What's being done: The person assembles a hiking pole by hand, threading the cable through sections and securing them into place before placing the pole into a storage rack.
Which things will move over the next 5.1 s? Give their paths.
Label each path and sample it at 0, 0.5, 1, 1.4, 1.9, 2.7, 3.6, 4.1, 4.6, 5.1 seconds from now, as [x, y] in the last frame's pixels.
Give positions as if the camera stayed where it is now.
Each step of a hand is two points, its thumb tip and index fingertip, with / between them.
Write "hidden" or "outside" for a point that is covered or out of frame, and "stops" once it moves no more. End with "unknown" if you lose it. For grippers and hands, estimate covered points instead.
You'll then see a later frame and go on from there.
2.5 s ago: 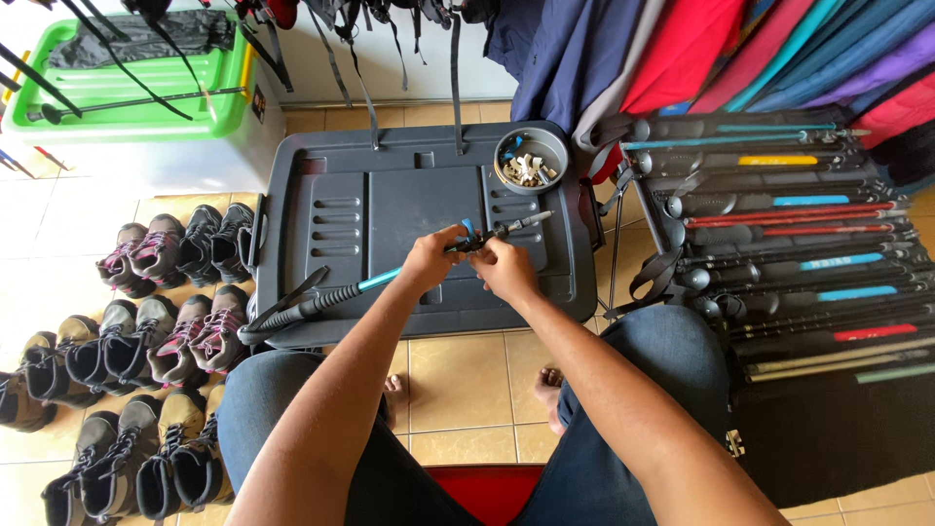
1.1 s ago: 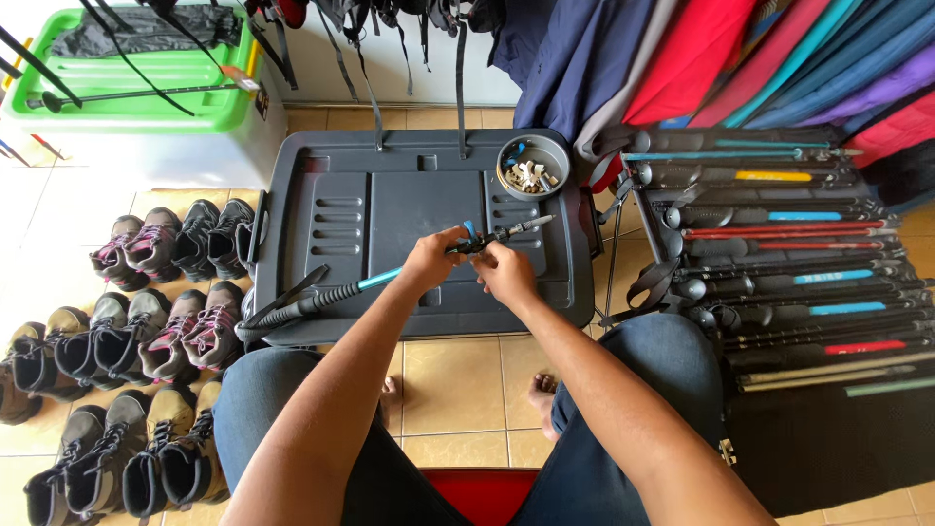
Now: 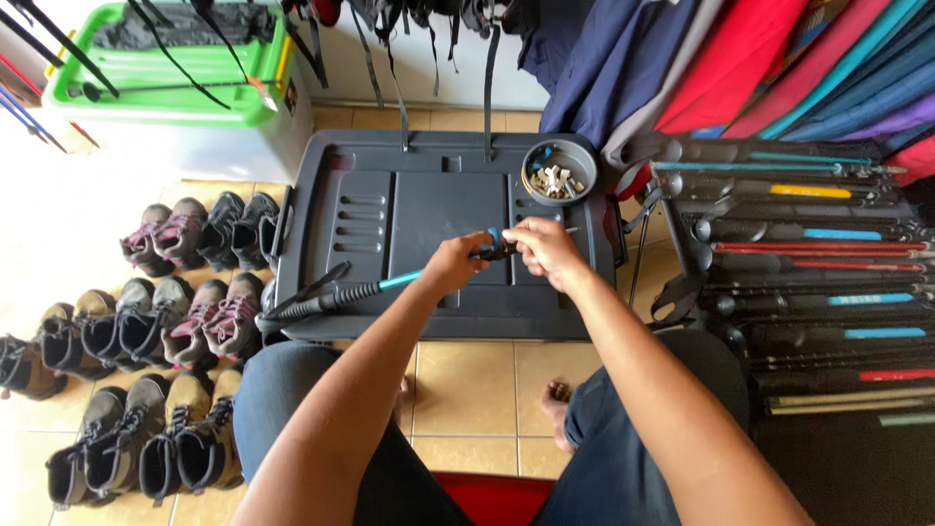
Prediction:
blue trekking pole with black grip: [402, 279] [403, 285] [403, 287] [408, 283] [411, 279] [409, 276] [392, 269] [388, 283] [387, 275] [380, 266]
small blue plastic clip: [495, 235] [520, 213] [543, 194] [558, 181] [553, 157] stops
left hand: [486, 265]/[492, 242] [488, 272]/[493, 253] [492, 276]/[497, 251] [488, 284]/[502, 264] [489, 285]/[504, 267] [486, 282]/[501, 262] [484, 273]/[490, 253] [498, 283]/[491, 269] stops
right hand: [505, 233]/[509, 237] [491, 243]/[496, 242] [493, 232]/[500, 241] [559, 172]/[570, 182] [555, 152]/[556, 164] [565, 152]/[564, 152] [520, 267]/[528, 267] [505, 278]/[517, 284] [503, 276]/[518, 284] [508, 287]/[517, 285]

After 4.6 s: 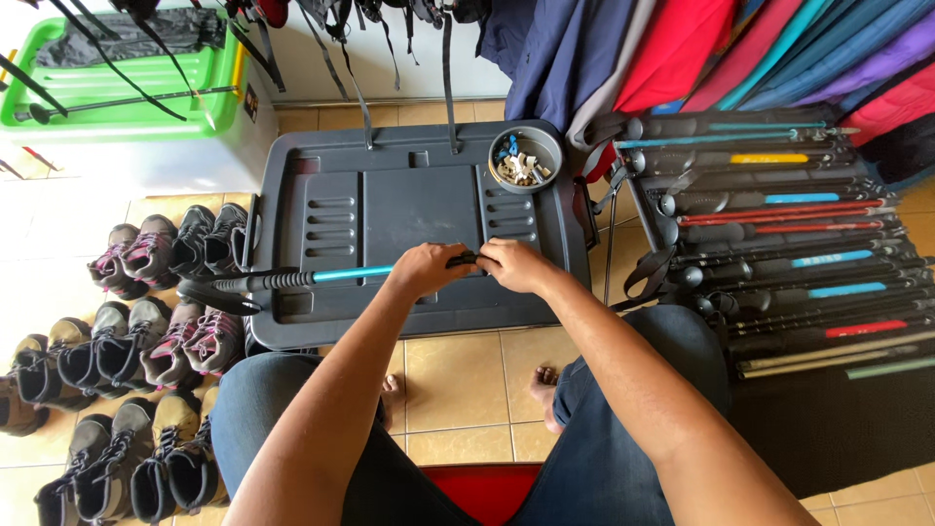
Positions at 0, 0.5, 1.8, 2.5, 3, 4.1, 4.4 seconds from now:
blue trekking pole with black grip: [359, 272] [351, 263] [348, 260] [349, 257] [345, 260] [346, 253] [351, 245]
right hand: [475, 263]/[491, 269] [480, 273]/[489, 270] [469, 279]/[480, 283] [463, 274]/[474, 273] [463, 275]/[473, 266] [463, 280]/[480, 285] [465, 276]/[487, 290]

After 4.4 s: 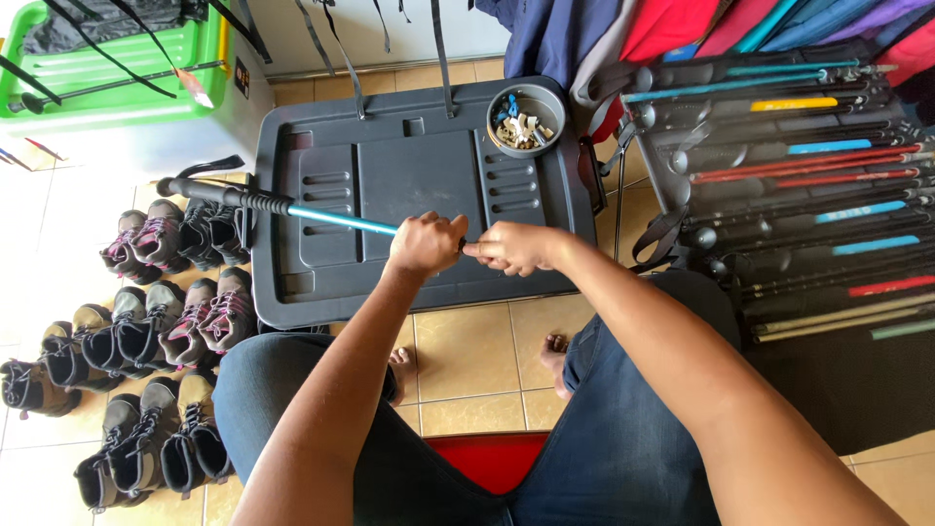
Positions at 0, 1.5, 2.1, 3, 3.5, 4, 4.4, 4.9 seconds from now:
blue trekking pole with black grip: [345, 221] [345, 240] [341, 235] [334, 248] [334, 235] [311, 222] [323, 173] [327, 176]
left hand: [461, 241]/[455, 234] [466, 252]/[464, 227] [450, 238]/[448, 233] [459, 240]/[450, 230] [462, 236]/[445, 221] [455, 234]/[450, 230] [436, 231]/[430, 226] [377, 196]/[386, 215]
right hand: [463, 247]/[487, 261] [467, 248]/[465, 245] [466, 249]/[454, 232] [463, 247]/[466, 236] [456, 242]/[480, 233] [461, 249]/[479, 258] [434, 242]/[440, 258] [416, 253]/[431, 270]

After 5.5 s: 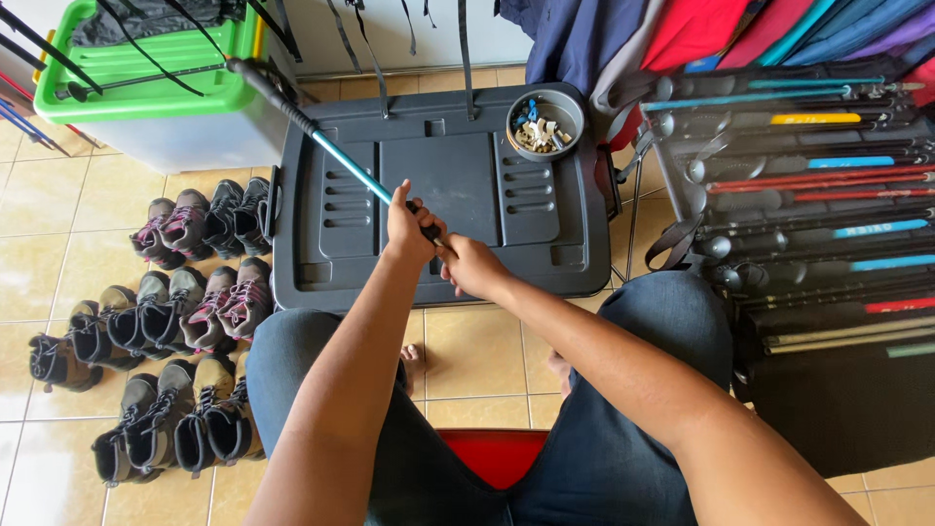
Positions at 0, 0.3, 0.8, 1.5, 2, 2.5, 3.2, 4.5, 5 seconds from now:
blue trekking pole with black grip: [351, 165] [352, 159] [360, 159] [339, 163] [339, 169] [343, 166] [328, 204] [309, 213] [327, 173]
silver lower pole section with tip: [446, 248] [442, 244] [443, 248] [475, 226] [460, 250] [445, 260] [516, 267] [540, 255] [514, 284]
left hand: [408, 184]/[416, 205] [415, 183]/[413, 201] [418, 189]/[412, 200] [454, 224]/[424, 217] [459, 245]/[442, 237] [447, 234]/[427, 238] [449, 249]/[444, 240] [449, 233]/[444, 232] [444, 224]/[436, 227]
right hand: [435, 250]/[437, 263] [438, 240]/[443, 261] [442, 253]/[447, 271] [471, 224]/[488, 247] [456, 245]/[460, 270] [441, 258]/[445, 274] [458, 258]/[462, 256] [467, 244]/[462, 235] [449, 247]/[456, 262]

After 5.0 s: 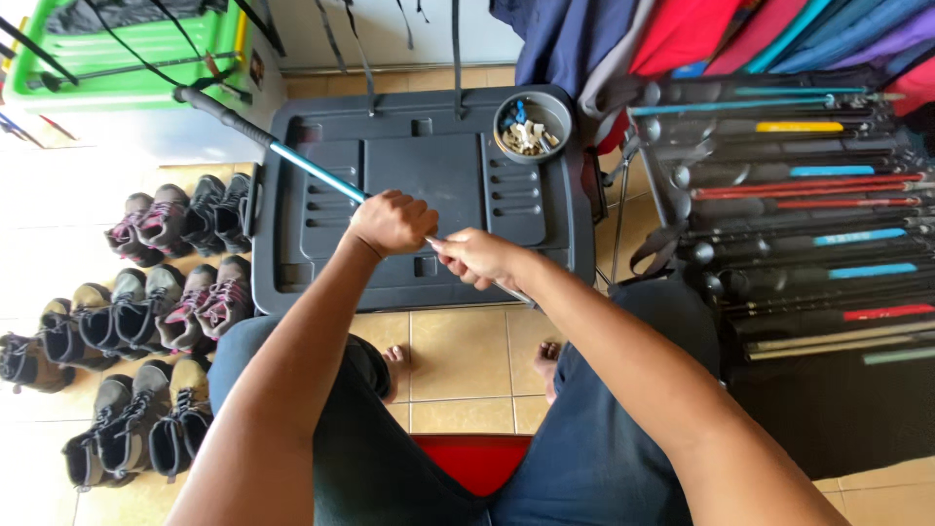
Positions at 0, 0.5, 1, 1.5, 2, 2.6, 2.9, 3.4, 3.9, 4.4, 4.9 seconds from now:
blue trekking pole with black grip: [310, 167] [297, 228] [296, 191] [265, 199] [287, 229] [286, 224] [286, 225] [296, 238] [291, 235] [297, 258] [359, 257]
silver lower pole section with tip: [500, 283] [535, 230] [528, 252] [544, 248] [580, 210] [599, 206] [600, 208] [619, 204] [630, 200] [634, 214] [532, 211]
left hand: [430, 220]/[422, 224] [441, 225]/[433, 227] [435, 219]/[428, 220] [401, 218]/[398, 219] [437, 218]/[431, 216] [433, 212]/[430, 212] [435, 212]/[433, 214] [445, 223]/[441, 220] [439, 218]/[435, 216] [433, 221]/[430, 226] [504, 240]/[499, 236]
right hand: [435, 244]/[442, 260] [448, 234]/[452, 229] [447, 237]/[437, 218] [483, 247]/[501, 254] [448, 228]/[455, 219] [458, 221]/[494, 224] [463, 221]/[499, 226] [453, 231]/[470, 227] [462, 227]/[499, 223] [501, 203]/[531, 205] [437, 245]/[445, 239]

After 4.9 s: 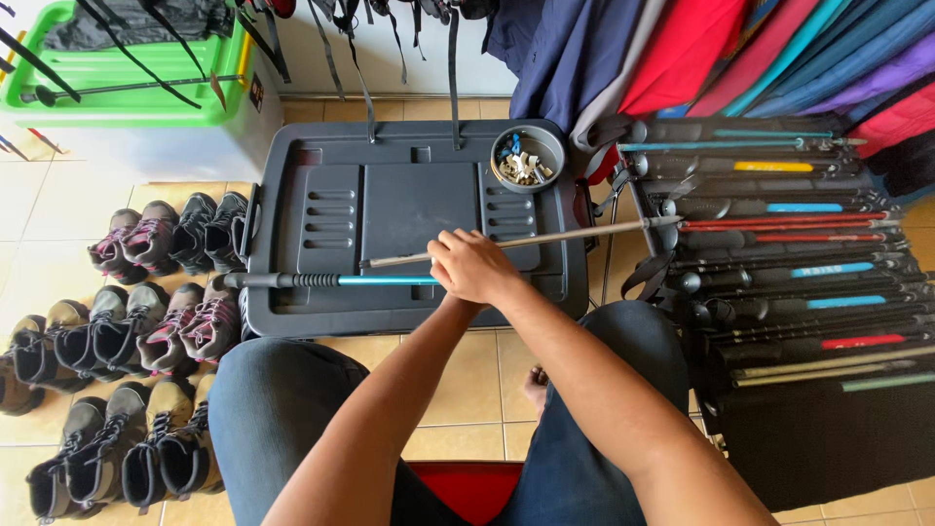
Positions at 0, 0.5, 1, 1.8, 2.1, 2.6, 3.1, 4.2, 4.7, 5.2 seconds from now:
blue trekking pole with black grip: [358, 281] [359, 284] [359, 284] [359, 284] [359, 284] [359, 284] [353, 272] [346, 267] [350, 262] [321, 250]
silver lower pole section with tip: [529, 240] [511, 240] [499, 254] [436, 228] stops
left hand: [499, 267]/[494, 263] [444, 274]/[447, 261] [378, 225]/[379, 217] [348, 250]/[343, 220] [375, 260]/[362, 240] [379, 261]/[370, 242] [445, 285]/[434, 270] [458, 255]/[446, 238] [463, 254]/[459, 237] [439, 250]/[440, 232]
right hand: [436, 271]/[443, 264] [442, 245]/[432, 231] [460, 248]/[448, 236] [492, 233]/[493, 234] [494, 231]/[494, 231] [478, 242]/[482, 240] [468, 275]/[472, 263] [465, 245]/[470, 242] [474, 250]/[474, 247] [496, 242]/[502, 237]

